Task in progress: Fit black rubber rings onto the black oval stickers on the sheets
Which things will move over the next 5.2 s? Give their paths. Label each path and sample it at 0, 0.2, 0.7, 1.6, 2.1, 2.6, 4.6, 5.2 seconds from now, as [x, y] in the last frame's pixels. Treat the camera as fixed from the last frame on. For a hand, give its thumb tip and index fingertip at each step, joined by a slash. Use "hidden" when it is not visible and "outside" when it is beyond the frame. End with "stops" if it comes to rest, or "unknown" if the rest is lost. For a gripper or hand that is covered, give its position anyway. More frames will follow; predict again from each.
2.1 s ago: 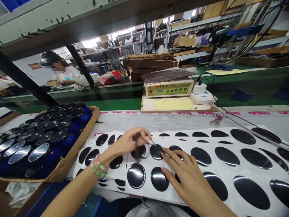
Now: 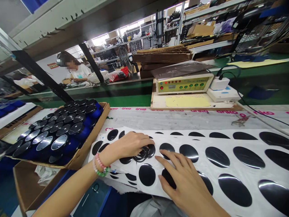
bunch of black rings: [144, 151] [144, 152] [143, 154] [142, 159] [127, 165] [107, 173] hidden [120, 118]
white sheet of black stickers: [214, 172] [214, 172] [214, 172] [214, 172] [215, 170] [188, 155] [190, 116] [190, 116]
white sheet of black stickers: hidden hidden hidden hidden hidden hidden [179, 164] [187, 166]
left hand: [141, 145]/[154, 144] [138, 145]/[156, 143] [137, 148]/[152, 149] [137, 152]/[149, 157] unknown
right hand: [164, 173]/[156, 159] [164, 172]/[156, 158] [162, 173]/[154, 159] [161, 174]/[154, 159] [168, 167]/[162, 151] [182, 142]/[182, 131] outside [258, 174]/[260, 169]

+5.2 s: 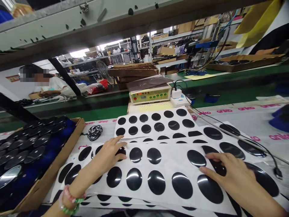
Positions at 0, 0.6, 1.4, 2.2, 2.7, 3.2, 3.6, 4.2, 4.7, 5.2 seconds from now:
bunch of black rings: hidden hidden hidden hidden hidden [228, 192] [216, 176] [218, 168] [221, 167] [226, 175]
white sheet of black stickers: [156, 169] [148, 120] [149, 123] stops
white sheet of black stickers: hidden [155, 170] [155, 170] [150, 169] [149, 167] [148, 165] [133, 167] stops
blue cup with black top: hidden hidden [191, 99] [191, 99] [195, 97] outside outside stops
left hand: [124, 152]/[127, 144] [127, 108]/[128, 106] [159, 175]/[159, 152] [209, 183]/[227, 184] unknown
right hand: [200, 162]/[204, 157] [185, 104]/[193, 95] [268, 202]/[247, 178] [234, 141]/[215, 127] [194, 97]/[195, 92] outside [262, 183]/[243, 175] [252, 202]/[238, 192] [248, 202]/[236, 191] [249, 201]/[238, 191]

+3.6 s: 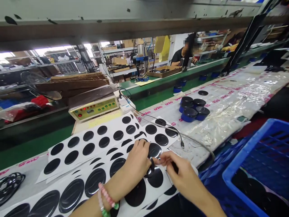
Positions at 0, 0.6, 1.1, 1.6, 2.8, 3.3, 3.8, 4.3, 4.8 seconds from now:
bunch of black rings: [151, 168] [151, 161] [152, 159] [157, 164] [138, 163] [139, 164] [119, 173] [131, 199] outside
left hand: [152, 157]/[153, 149] [149, 158]/[151, 139] [144, 154]/[151, 140] [156, 156]/[155, 144] [136, 158]/[148, 148] [138, 160]/[145, 153] [128, 162]/[118, 168] [136, 184]/[145, 182] [108, 207]/[100, 212]
right hand: [169, 161]/[160, 160] [167, 180]/[160, 176] [166, 180]/[159, 176] [167, 179]/[161, 175] [153, 163]/[148, 148] [151, 165]/[147, 151] [150, 164]/[146, 150] [151, 163]/[145, 150] [148, 162]/[145, 150]

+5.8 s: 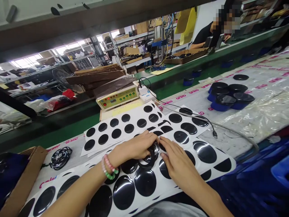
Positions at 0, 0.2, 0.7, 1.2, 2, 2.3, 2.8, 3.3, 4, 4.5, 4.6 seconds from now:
bunch of black rings: [149, 156] [149, 157] [148, 159] [144, 181] [142, 186] [125, 195] [133, 165] [134, 163] [123, 193] [128, 194] [113, 203]
left hand: [147, 149]/[157, 145] [144, 149]/[157, 145] [142, 152]/[151, 153] [137, 172]/[154, 164] [137, 173]/[145, 176] [122, 187]/[125, 187] [129, 155]/[145, 152] [128, 155]/[140, 154] [120, 174]/[131, 170] [123, 183]/[132, 184] [115, 189]/[111, 194]
right hand: [164, 152]/[158, 141] [164, 152]/[159, 140] [163, 153]/[158, 141] [159, 153]/[153, 142] [159, 154]/[152, 143] [160, 153]/[153, 142] [152, 155]/[146, 146] [154, 155]/[146, 146] [155, 151]/[148, 144] stops

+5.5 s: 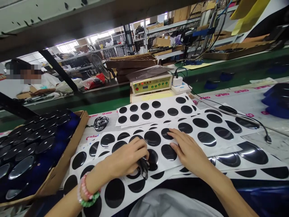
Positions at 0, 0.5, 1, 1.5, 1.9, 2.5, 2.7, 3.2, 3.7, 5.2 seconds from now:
bunch of black rings: [144, 166] [148, 150] [155, 140] [153, 141] [153, 143] [136, 152] [139, 146] [116, 138] [127, 169] [103, 149]
white sheet of black stickers: [178, 141] [180, 145] [186, 138] [187, 147] [185, 145] [185, 142] [183, 140] [178, 141] [179, 144] [186, 138]
left hand: [134, 157]/[146, 161] [145, 138]/[160, 133] [154, 134]/[165, 135] [148, 134]/[158, 137] [150, 135]/[153, 139] [133, 142]/[148, 139] [137, 139]/[150, 138] [110, 134]/[116, 135] [121, 157]/[140, 153] [94, 142]/[103, 138]
right hand: [172, 142]/[167, 134] [174, 142]/[170, 133] [175, 143]/[169, 134] [176, 143]/[169, 135] [176, 143]/[169, 135] [175, 142]/[171, 134] [175, 143]/[171, 134] [173, 144]/[171, 134] [155, 153]/[156, 138] [166, 140]/[170, 128]

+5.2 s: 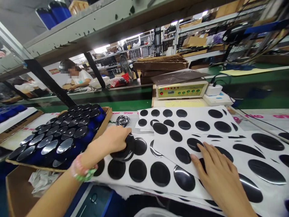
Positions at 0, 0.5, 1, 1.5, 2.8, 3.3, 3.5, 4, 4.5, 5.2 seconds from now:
bunch of black rings: [124, 149] [133, 165] [144, 158] [109, 142] [132, 119] [152, 135] [163, 144] [209, 179] [241, 186] [241, 185]
white sheet of black stickers: [221, 164] [228, 174] [225, 175] [223, 174] [182, 120] stops
blue cup with black top: hidden hidden hidden hidden [232, 95] [237, 91] outside outside stops
left hand: [117, 140]/[125, 138] [127, 156]/[134, 155] [140, 147]/[155, 151] [117, 137]/[114, 138] [136, 110]/[135, 106] unknown
right hand: [193, 158]/[197, 144] [193, 192]/[189, 158] [184, 187]/[181, 161] [188, 181]/[183, 157] [232, 96]/[235, 90] [237, 90]/[240, 86] [279, 93]/[286, 90] outside outside/[284, 192] outside/[284, 188]

